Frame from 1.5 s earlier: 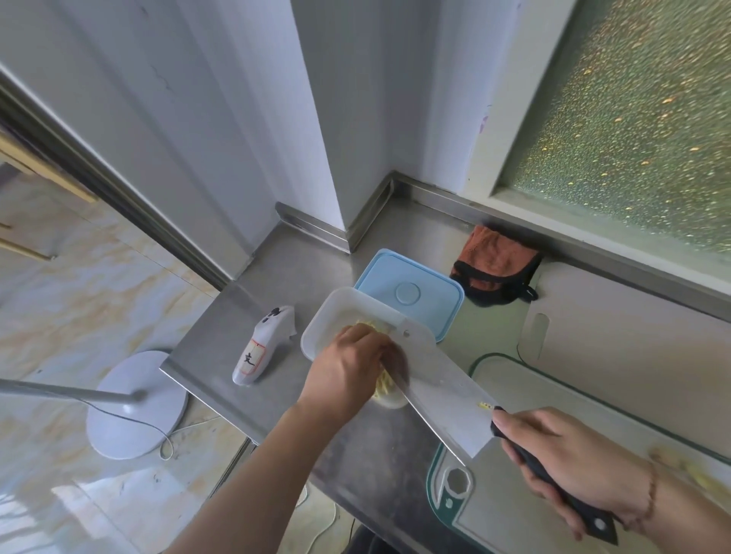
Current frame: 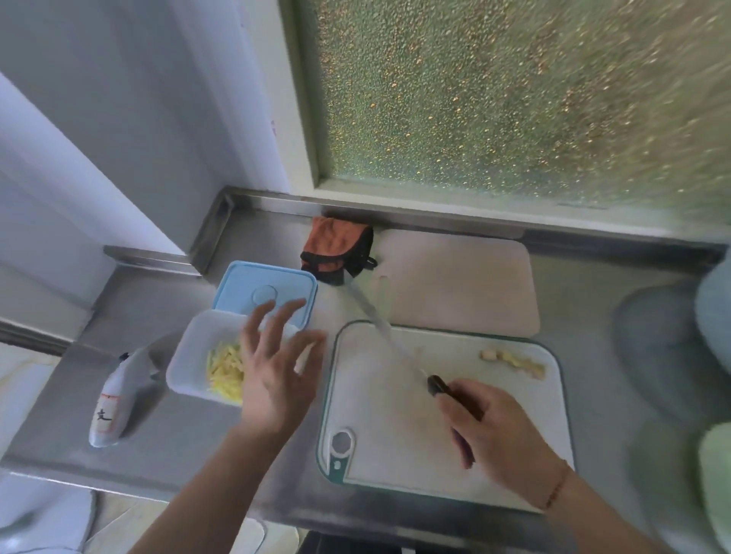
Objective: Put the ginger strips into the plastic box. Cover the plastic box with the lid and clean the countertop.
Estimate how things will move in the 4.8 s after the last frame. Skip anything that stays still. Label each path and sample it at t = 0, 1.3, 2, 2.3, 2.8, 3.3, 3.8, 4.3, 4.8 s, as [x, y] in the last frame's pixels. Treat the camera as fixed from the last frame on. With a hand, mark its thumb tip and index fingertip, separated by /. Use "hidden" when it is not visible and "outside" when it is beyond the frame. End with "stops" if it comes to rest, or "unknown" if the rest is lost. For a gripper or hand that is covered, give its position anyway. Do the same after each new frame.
cleaver with black handle: [405, 356] [480, 287] stops
light blue plastic lid: [265, 292] [265, 292] [271, 296] [266, 298] [250, 289] [236, 358] [244, 359] [245, 358] [251, 349]
translucent white plastic box: [219, 358] [219, 358] [219, 358] [219, 358] [219, 358] [219, 358] [236, 378] [241, 371] [249, 362]
left hand: [317, 337]/[316, 334] [500, 306]/[476, 287] [228, 268]/[227, 269] [225, 276]/[222, 288] [180, 271]/[195, 278] [187, 375]/[171, 348] [179, 379]/[183, 372] [171, 357]/[181, 361] [195, 300]/[201, 312]
right hand: [431, 394]/[441, 420] [512, 311]/[517, 300] [327, 299]/[339, 314] [304, 297]/[314, 310] [300, 291]/[296, 294] [277, 389]/[269, 363] [276, 394]/[280, 388] [292, 355]/[298, 368] [302, 306]/[303, 334]

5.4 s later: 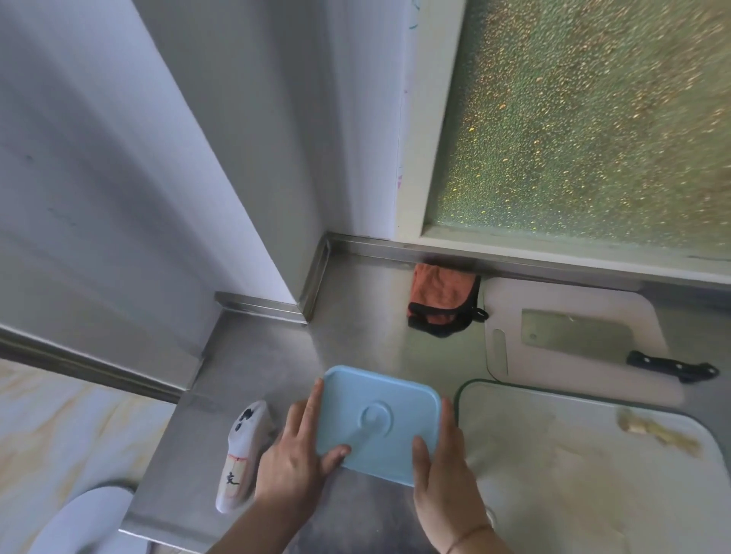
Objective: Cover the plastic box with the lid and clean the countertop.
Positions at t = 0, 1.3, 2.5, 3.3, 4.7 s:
light blue plastic lid: [377, 423] [381, 310] stops
translucent white plastic box: [377, 437] [377, 328] stops
white cutting board with green rim: [594, 480] [594, 480] [594, 480] [594, 480] [605, 548]
small pile of ginger scraps: [658, 432] [658, 432] [671, 440] [672, 442] outside
left hand: [358, 454]/[319, 378] [445, 382]/[440, 341] [665, 447]/[676, 424] [660, 444]/[677, 422] [514, 443]/[516, 450]
right hand: [411, 437]/[443, 397] [452, 357]/[478, 317] outside [727, 464]/[723, 434] outside

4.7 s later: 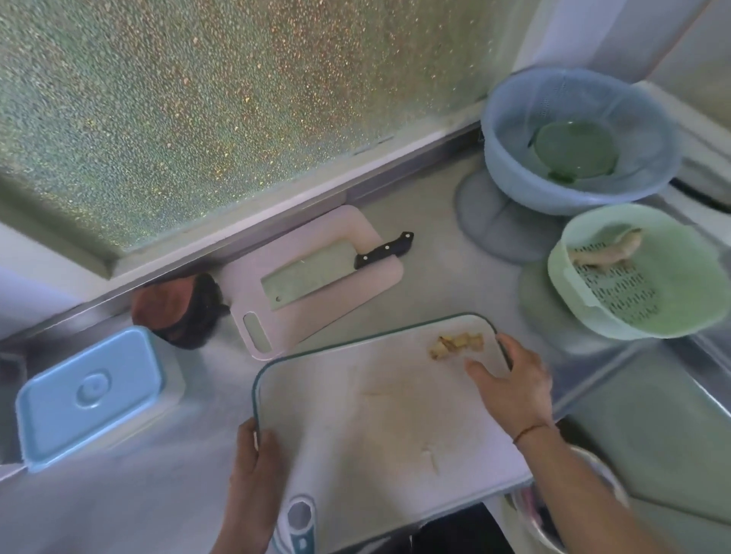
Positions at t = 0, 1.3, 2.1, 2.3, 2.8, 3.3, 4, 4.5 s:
white cutting board with green rim: [388, 434] outside outside [527, 553] [533, 549] outside outside [542, 536]
small pile of ginger scraps: [457, 344] outside [640, 543] hidden hidden hidden hidden hidden
left hand: [278, 418]/[280, 423] outside [463, 523]/[475, 514] [461, 517]/[472, 510] [472, 520]/[485, 516] [471, 524]/[486, 524] [480, 525]/[490, 522] [477, 518]/[486, 510]
right hand: [463, 361]/[488, 342] outside [570, 552]/[578, 510] [586, 535]/[586, 502] outside/[513, 528] [579, 531]/[578, 499] [572, 522]/[573, 493] outside/[512, 527]

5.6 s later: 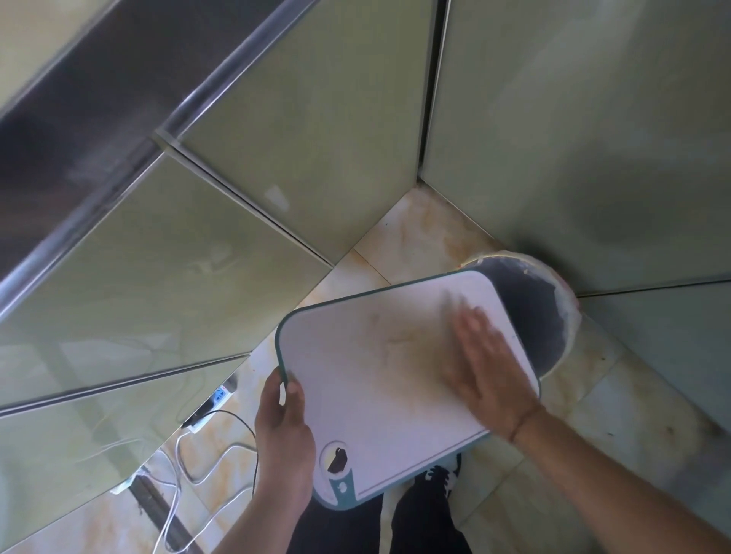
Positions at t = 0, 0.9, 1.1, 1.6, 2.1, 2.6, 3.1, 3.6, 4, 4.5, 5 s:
white cutting board with green rim: [404, 380] [413, 393] [416, 390] [471, 397] hidden outside outside outside stops
left hand: [287, 375]/[303, 364] [294, 379]/[308, 361] [280, 384]/[295, 364] [249, 403]/[216, 340] unknown
right hand: [450, 369]/[458, 318] [496, 329]/[511, 301] [570, 322]/[573, 328] [613, 321]/[654, 290] unknown

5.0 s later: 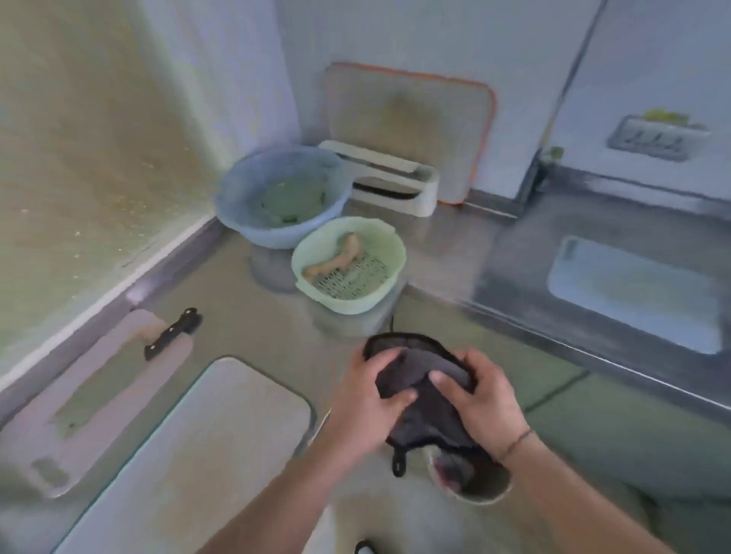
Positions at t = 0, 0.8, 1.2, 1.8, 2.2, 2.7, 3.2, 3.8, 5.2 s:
orange and gray cloth with black trim: [418, 391] outside outside outside outside outside outside outside hidden
left hand: [419, 393]/[408, 345] outside outside outside outside outside outside unknown
right hand: [428, 374]/[442, 370] outside outside unknown

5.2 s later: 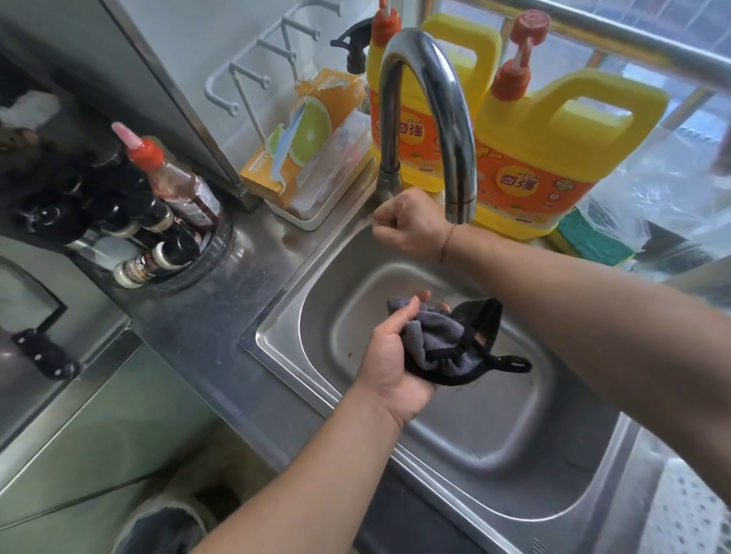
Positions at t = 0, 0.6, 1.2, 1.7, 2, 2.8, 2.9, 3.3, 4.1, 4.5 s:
orange and gray cloth with black trim: [450, 340] [452, 332] [453, 331] [453, 335] [454, 335] [440, 308] [439, 323] [441, 321] [452, 346] [434, 323]
chrome faucet handle: [386, 217] [389, 215] [397, 215] [402, 219] [401, 218] [409, 223] stops
left hand: [425, 299]/[432, 295] [427, 288]/[438, 288] [428, 288]/[447, 293] [427, 294]/[444, 296] [431, 294]/[451, 296] [417, 280]/[454, 288] [429, 284]/[459, 290] [416, 305]/[423, 286] [444, 295]/[467, 305] [421, 295]/[442, 296]
right hand: [377, 226]/[401, 234] [377, 226]/[404, 233] [385, 233]/[404, 245] [393, 242]/[410, 253] [389, 245]/[413, 252] [426, 281]/[425, 298] [439, 268]/[438, 294] [478, 239]/[470, 279] [454, 257]/[455, 292] [423, 313]/[432, 324]

